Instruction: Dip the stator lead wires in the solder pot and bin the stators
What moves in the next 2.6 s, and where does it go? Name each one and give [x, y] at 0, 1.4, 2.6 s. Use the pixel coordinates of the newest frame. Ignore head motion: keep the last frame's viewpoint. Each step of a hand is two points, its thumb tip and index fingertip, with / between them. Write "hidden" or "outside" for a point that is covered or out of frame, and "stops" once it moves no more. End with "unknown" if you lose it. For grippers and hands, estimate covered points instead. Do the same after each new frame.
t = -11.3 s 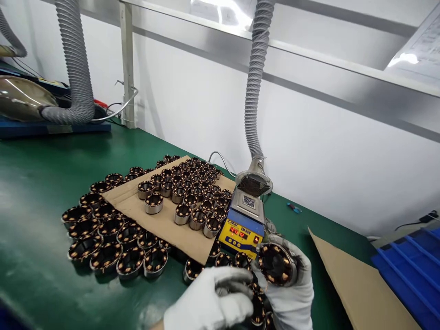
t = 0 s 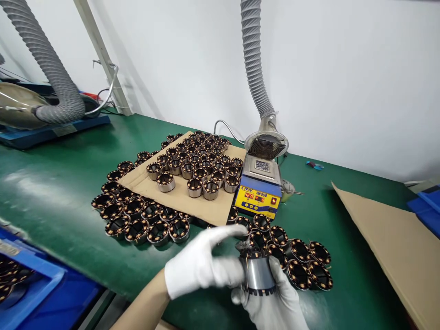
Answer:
steel stator with copper windings: [258, 272] [253, 278] [240, 281]
left hand: [242, 257]/[248, 235] [241, 236]/[251, 249] [247, 231]/[254, 234]
right hand: [269, 257]/[248, 253] [270, 254]/[235, 276] [228, 279]/[245, 264]

